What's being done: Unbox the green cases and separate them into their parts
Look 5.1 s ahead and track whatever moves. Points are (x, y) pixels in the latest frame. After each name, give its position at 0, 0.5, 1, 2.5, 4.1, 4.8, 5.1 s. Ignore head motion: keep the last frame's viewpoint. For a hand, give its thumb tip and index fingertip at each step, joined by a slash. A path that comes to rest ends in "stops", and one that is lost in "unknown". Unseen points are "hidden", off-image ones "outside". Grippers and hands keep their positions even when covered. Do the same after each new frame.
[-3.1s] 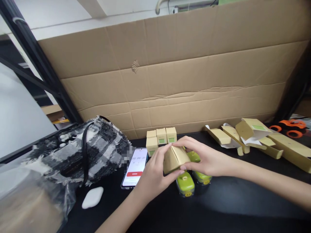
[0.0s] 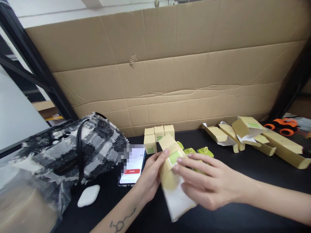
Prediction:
small tan cardboard box: (173, 173) (213, 120) (228, 126) stops
small tan cardboard box: (169, 131) (169, 131) (169, 131) (175, 159) (186, 172) (166, 150) (164, 152)
green case with loop: hidden hidden hidden hidden (176, 155) (221, 157) (221, 156)
left hand: (170, 150)/(172, 152) (158, 145)/(159, 143) (157, 149)/(157, 146) (173, 170)/(172, 145) (171, 167)/(175, 159) (165, 148)/(158, 146) (166, 149)/(166, 147)
right hand: (187, 184)/(179, 187) (222, 126)/(216, 125) (225, 121)/(209, 118) (181, 168)/(179, 149) (181, 157)/(183, 160) (211, 152)/(207, 146) (184, 166)/(176, 161)

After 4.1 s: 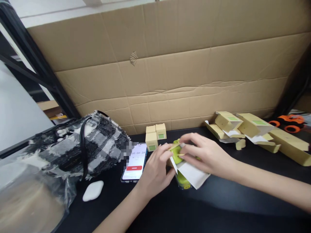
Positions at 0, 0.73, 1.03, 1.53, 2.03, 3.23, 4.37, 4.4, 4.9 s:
small tan cardboard box: (187, 168) (167, 147) (166, 149) (163, 162) (224, 105) (224, 123) stops
small tan cardboard box: (161, 131) (161, 131) (161, 131) (161, 131) (161, 131) (162, 130) (176, 159) (176, 159) (172, 150)
green case with loop: (177, 151) (222, 153) stops
green case with loop: hidden hidden hidden hidden hidden hidden (173, 149) (173, 150) (192, 140)
left hand: (172, 164)/(176, 155) (166, 145)/(159, 143) (168, 145)/(168, 144) (167, 145)/(159, 144) (166, 143)/(160, 140) (164, 150)/(163, 148) (168, 162)/(172, 152) (169, 163)/(173, 154) (164, 158)/(167, 146)
right hand: (183, 153)/(184, 156) (213, 149)/(209, 142) (186, 162)/(177, 157) (181, 177)/(171, 176) (233, 110)/(227, 106) (162, 130)/(160, 124) (185, 162)/(177, 159) (184, 161)/(178, 158) (201, 133)/(202, 137)

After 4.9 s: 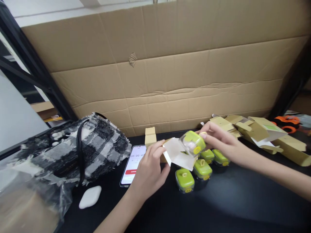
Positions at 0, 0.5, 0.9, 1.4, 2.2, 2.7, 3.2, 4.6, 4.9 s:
small tan cardboard box: (174, 154) (169, 147) (168, 153) (167, 170) (233, 113) (231, 118) stops
small tan cardboard box: (151, 140) (151, 140) (151, 140) (151, 140) (151, 140) (151, 140) (153, 143) (172, 158) (175, 163)
green case with loop: (193, 142) hidden hidden hidden (221, 172) stops
left hand: (165, 161)/(168, 149) (169, 151)/(156, 145) (167, 150)/(167, 148) (166, 149)/(169, 147) (164, 150)/(161, 151) (168, 155)/(166, 157) (166, 152)/(162, 152) (162, 158)/(167, 157) (163, 160)/(172, 160)

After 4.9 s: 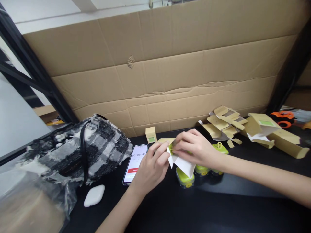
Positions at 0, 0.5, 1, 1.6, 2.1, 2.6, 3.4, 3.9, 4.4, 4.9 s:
small tan cardboard box: (175, 157) (144, 136) (157, 142) (162, 165) (248, 87) (248, 119) stops
small tan cardboard box: (151, 135) (151, 135) (151, 135) (151, 135) (151, 135) (151, 135) (158, 131) (181, 153) (180, 151) (177, 148)
green case with loop: (172, 148) (168, 163) (169, 168) stops
left hand: (164, 157)/(172, 156) (145, 143)/(138, 132) (159, 142)/(158, 142) (167, 147)/(155, 144) (159, 143)/(155, 141) (159, 145)/(156, 143) (157, 144)/(155, 142) (173, 163)/(173, 143) (174, 165)/(177, 149) (168, 159)/(169, 145)
right hand: (176, 149)/(177, 150) (170, 157)/(171, 159) (175, 155)/(165, 150) (176, 170)/(165, 168) (250, 95)/(245, 90) (268, 107)/(251, 106) (160, 137)/(154, 127) (186, 158)/(177, 146) (188, 156)/(181, 150) (190, 170)/(186, 164)

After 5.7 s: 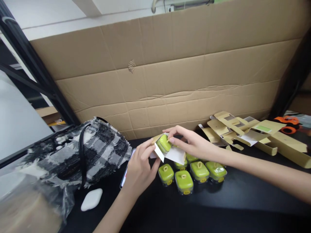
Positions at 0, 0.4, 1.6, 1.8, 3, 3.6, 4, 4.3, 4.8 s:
small tan cardboard box: (166, 150) (153, 144) (164, 154) (165, 167) (251, 117) stops
green case with loop: (184, 181) (184, 181) (184, 181) (184, 181) (184, 181) (185, 178) (171, 155) (172, 152) (172, 153)
green case with loop: (199, 172) (199, 172) (199, 172) (199, 172) (199, 172) (199, 170) (181, 152) (182, 149) (182, 150)
green case with loop: (180, 164) (180, 164) (180, 164) (180, 164) (180, 164) (182, 162) (169, 147) (169, 143) (169, 144)
green case with loop: (191, 157) (191, 157) (191, 157) (191, 157) (191, 157) (192, 156) (177, 143) (178, 141) (178, 140)
green case with loop: (178, 148) (178, 148) (178, 148) (178, 148) (178, 148) (179, 149) (171, 138) (170, 136) (170, 136)
green case with loop: (205, 154) (205, 154) (205, 154) (205, 154) (205, 154) (203, 155) (193, 145) (187, 138) (188, 139)
green case with loop: (216, 171) (216, 171) (216, 171) (216, 171) (216, 171) (214, 168) (193, 151) (193, 148) (194, 148)
green case with loop: (166, 173) (166, 173) (166, 173) (166, 173) (166, 173) hidden hidden hidden (162, 157)
green case with loop: (164, 143) (167, 134) hidden hidden (167, 156) (166, 158) (157, 143) stops
left hand: (157, 156)/(157, 147) (148, 150)/(148, 141) (162, 149)/(162, 148) (164, 149)/(153, 149) (162, 153)/(156, 151) (200, 192)/(181, 153) (179, 160)/(171, 142) (179, 153)/(167, 132) (161, 164)/(164, 157)
right hand: (173, 141)/(170, 142) (172, 126)/(172, 128) (181, 167)/(179, 165) (179, 173)/(174, 172) (266, 121)/(253, 112) (206, 183)/(194, 150) (185, 161)/(179, 142) (185, 159)/(182, 133) (205, 191)/(192, 180)

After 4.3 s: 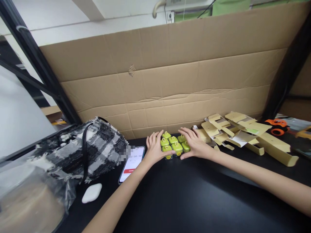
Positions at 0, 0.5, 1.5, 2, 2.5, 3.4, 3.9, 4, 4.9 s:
green case with loop: (167, 151) (167, 152) (167, 152) (167, 152) (166, 152) (198, 165) (195, 161) (195, 161) hidden
green case with loop: hidden (158, 156) (191, 166) (192, 190) stops
green case with loop: (154, 142) (155, 142) (155, 142) (155, 142) (155, 142) (155, 142) (155, 142) (155, 142) (172, 165)
clear plastic case cover: hidden hidden (160, 164) (153, 156) (155, 155) (154, 146) (153, 142) stops
clear plastic case cover: hidden (168, 157) (168, 157) (168, 157) (166, 158) (157, 164) (153, 159) (152, 159) (153, 150)
left hand: (174, 152)/(164, 133) (157, 162)/(159, 156) (162, 173)/(162, 158) (154, 162)/(153, 147) (159, 160)/(153, 144) (157, 172)/(161, 158) (153, 165)/(158, 152) (153, 165)/(158, 152) (170, 170)/(166, 149)
right hand: (180, 158)/(177, 133) (194, 186)/(183, 175) (194, 161)/(193, 162) (185, 164)/(183, 160) (165, 151)/(166, 150) (197, 160)/(198, 161) (162, 140)/(162, 138) (155, 139)/(155, 135) (172, 156)/(173, 158)

